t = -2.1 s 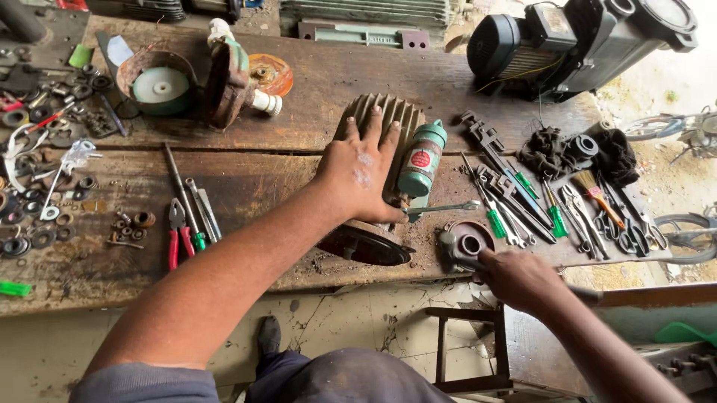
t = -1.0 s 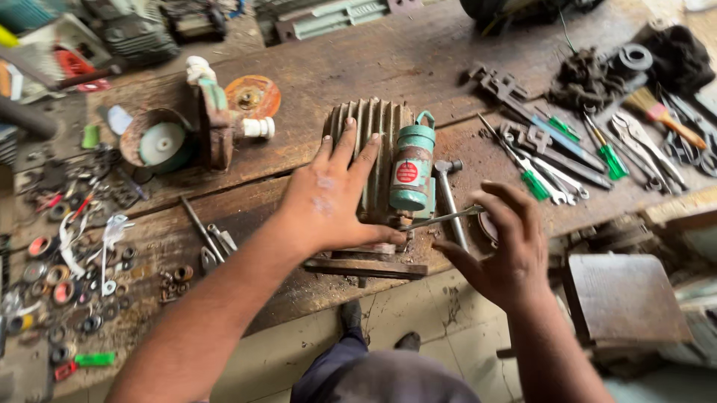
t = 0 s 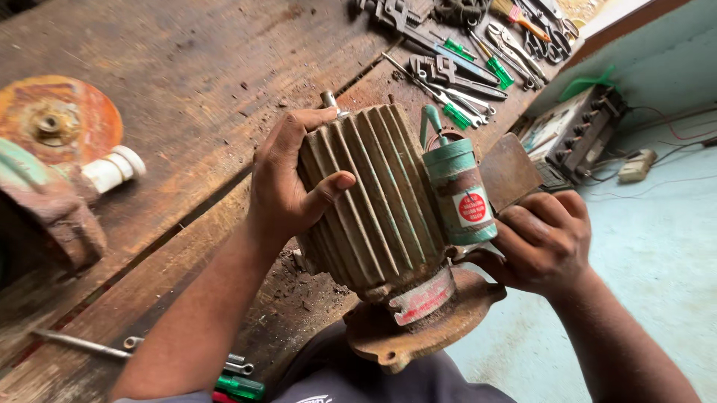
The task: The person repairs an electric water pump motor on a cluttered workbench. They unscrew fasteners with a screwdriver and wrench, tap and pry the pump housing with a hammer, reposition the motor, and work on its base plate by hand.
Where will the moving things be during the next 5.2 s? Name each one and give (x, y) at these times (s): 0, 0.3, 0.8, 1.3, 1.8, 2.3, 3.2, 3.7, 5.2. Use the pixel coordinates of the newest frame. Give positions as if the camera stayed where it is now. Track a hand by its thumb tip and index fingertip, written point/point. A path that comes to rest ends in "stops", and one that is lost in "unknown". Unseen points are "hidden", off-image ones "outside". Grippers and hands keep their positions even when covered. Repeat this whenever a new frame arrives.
ribbed pump motor with green capacitor: (383, 213) (386, 211) (373, 199) stops
steel combination spanner: (476, 251) (478, 249) (491, 239) (488, 237) (494, 233) (508, 208) (499, 222) (493, 232) (493, 232)
dark greasy rag: (459, 11) (459, 11) (459, 11) (459, 11) (459, 11) (459, 11) (459, 11) outside outside
left hand: (355, 182)/(328, 122) (357, 185)/(329, 123) (316, 166)/(297, 102) (200, 243)/(236, 109) (276, 239)/(248, 108) (156, 286)/(189, 136) outside/(244, 329) (562, 138)/(491, 96) outside
right hand: (464, 246)/(495, 235) (463, 246)/(503, 239) (486, 238)/(511, 213) (484, 228)/(510, 209) (503, 216)/(526, 197) (520, 204)/(543, 188) (532, 117)/(550, 96) (470, 3)/outside outside

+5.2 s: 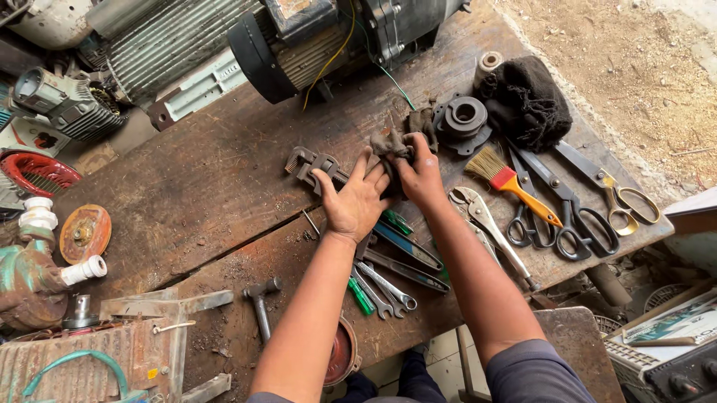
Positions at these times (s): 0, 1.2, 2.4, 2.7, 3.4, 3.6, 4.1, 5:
ribbed pump motor with green capacitor: (90, 364) (90, 364) (83, 394) (89, 397) (94, 385) (96, 389) (103, 386) (91, 394)
ball-peen hammer: (263, 322) (263, 322) (263, 322) (264, 333) outside outside outside outside
dark greasy rag: (401, 142) (398, 155) (381, 171) stops
left hand: (303, 157)/(378, 128) (346, 298)/(342, 278) outside outside outside/(62, 371) outside/(60, 371) outside/(72, 367) outside/(66, 378)
right hand: (381, 141)/(392, 123) (403, 184)/(411, 164) outside/(264, 393) (236, 355)/(249, 343) outside outside outside outside

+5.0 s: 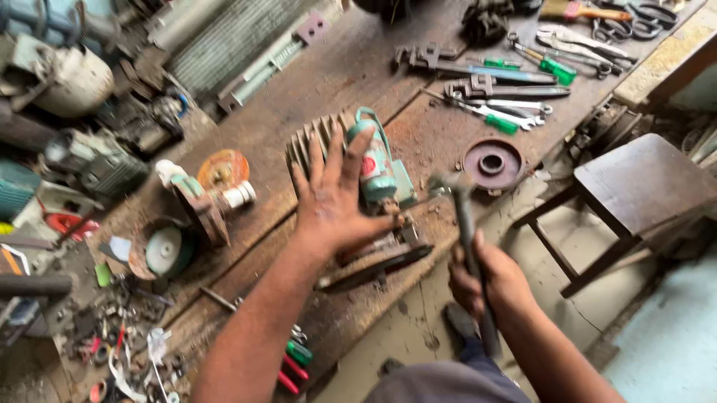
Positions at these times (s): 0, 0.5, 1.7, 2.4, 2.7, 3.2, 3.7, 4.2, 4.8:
ball-peen hammer: (470, 246) (493, 229) (424, 169) stops
steel combination spanner: (420, 201) (420, 201) (431, 194) (414, 211) (415, 210) (413, 213) (409, 216) (434, 213) (445, 224)
left hand: (397, 226)/(365, 129) (399, 230)/(364, 130) (347, 249)/(302, 189) (387, 242)/(339, 188) (395, 234)/(324, 144) (392, 236)/(333, 151) (380, 238)/(325, 159) (383, 225)/(329, 163) (379, 223)/(335, 165)
right hand: (485, 239)/(460, 264) (496, 218)/(473, 236) (444, 189)/(449, 180) (428, 213)/(432, 203) (418, 211)/(428, 201) (421, 219)/(431, 210) (429, 221)/(429, 218) (450, 227)/(452, 213) (447, 228)/(444, 210)

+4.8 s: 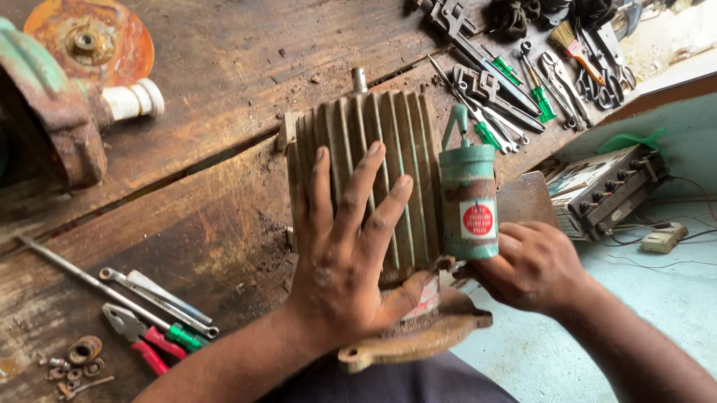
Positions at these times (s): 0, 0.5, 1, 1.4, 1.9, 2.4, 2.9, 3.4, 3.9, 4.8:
ribbed pump motor with green capacitor: (381, 207) (382, 202) (376, 196) (375, 191) (375, 193) (384, 186) (384, 182) (371, 168) stops
steel combination spanner: (462, 265) (464, 266) (480, 268) (458, 255) (456, 251) (444, 257) (430, 265) (413, 274) (434, 266) (424, 253)
left hand: (429, 274)/(403, 179) (424, 270)/(400, 178) (422, 266)/(401, 175) (429, 262)/(402, 176) (433, 265)/(404, 174) (439, 260)/(405, 170) (427, 265)/(409, 186) (445, 281)/(433, 267) (445, 265)/(431, 253) (443, 236)/(435, 221)
right hand: (461, 269)/(469, 252) (484, 280)/(470, 266) (519, 295)/(508, 267) (505, 289)/(509, 286) (492, 292)/(488, 281) (459, 280)/(452, 266) (453, 271)/(429, 239) (438, 272)/(418, 239) (431, 250)/(411, 231) (445, 257)/(427, 240)

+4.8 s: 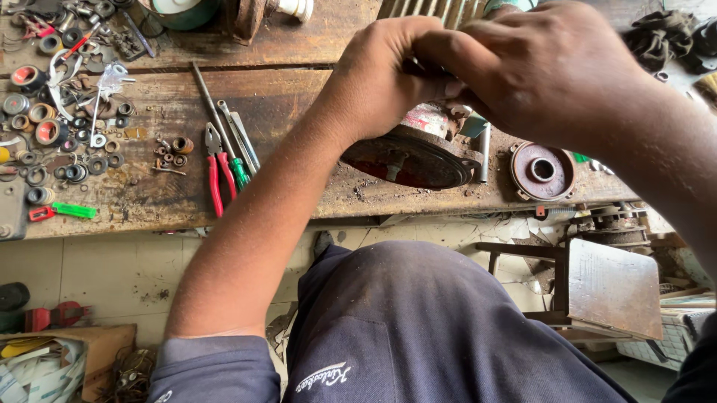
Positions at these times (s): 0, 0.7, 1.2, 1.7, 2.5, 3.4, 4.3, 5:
ball-peen hammer: (485, 146) (485, 146) (492, 140) (607, 71) (591, 47) (611, 42) (577, 212) (566, 158)
steel combination spanner: (439, 84) (462, 83) (455, 88) (463, 101) (464, 108) (459, 111) (457, 93) (452, 95)
left hand: (464, 85)/(460, 62) (467, 96)/(461, 65) (461, 109)/(454, 88) (470, 120)/(461, 106) (461, 127)/(459, 106) (457, 134)/(458, 115) (459, 114)/(471, 86) (444, 100)/(429, 73)
right hand: (455, 87)/(440, 41) (486, 135)/(493, 121) (475, 123)/(493, 97) (588, 90)/(580, 74) (599, 95)/(622, 30) (599, 85)/(623, 33) (557, 223)/(567, 194) (551, 163)/(549, 139)

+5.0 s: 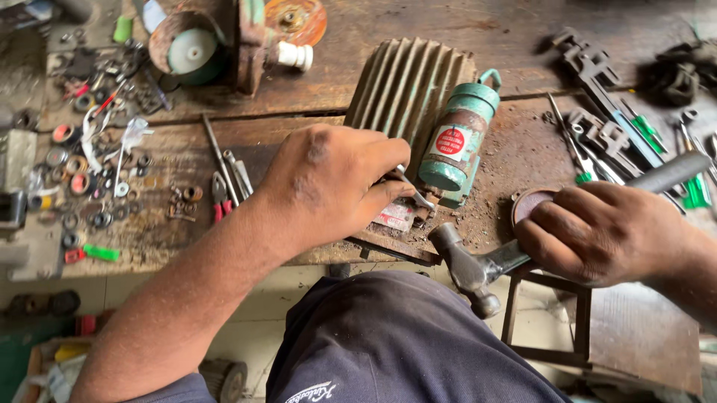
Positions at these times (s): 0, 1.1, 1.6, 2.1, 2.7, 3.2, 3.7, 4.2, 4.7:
ball-peen hammer: (549, 237) (569, 204) (542, 250) (532, 287) (490, 256) (516, 248) (469, 237) (486, 256) (490, 250)
left hand: (405, 194)/(388, 170) (411, 191)/(398, 165) (412, 207)/(421, 190) (422, 215)/(426, 202) (423, 218)/(449, 214) (420, 220)/(431, 212) (422, 219)/(442, 209) (418, 210)/(433, 196) (409, 203)/(410, 191)
right hand: (535, 239)/(529, 218) (562, 207)/(563, 188) (536, 269)/(537, 246) (518, 309)/(539, 274) (476, 282)/(500, 243) (469, 266)/(502, 227) (449, 263)/(478, 225) (467, 282)/(497, 242) (473, 274)/(494, 238)

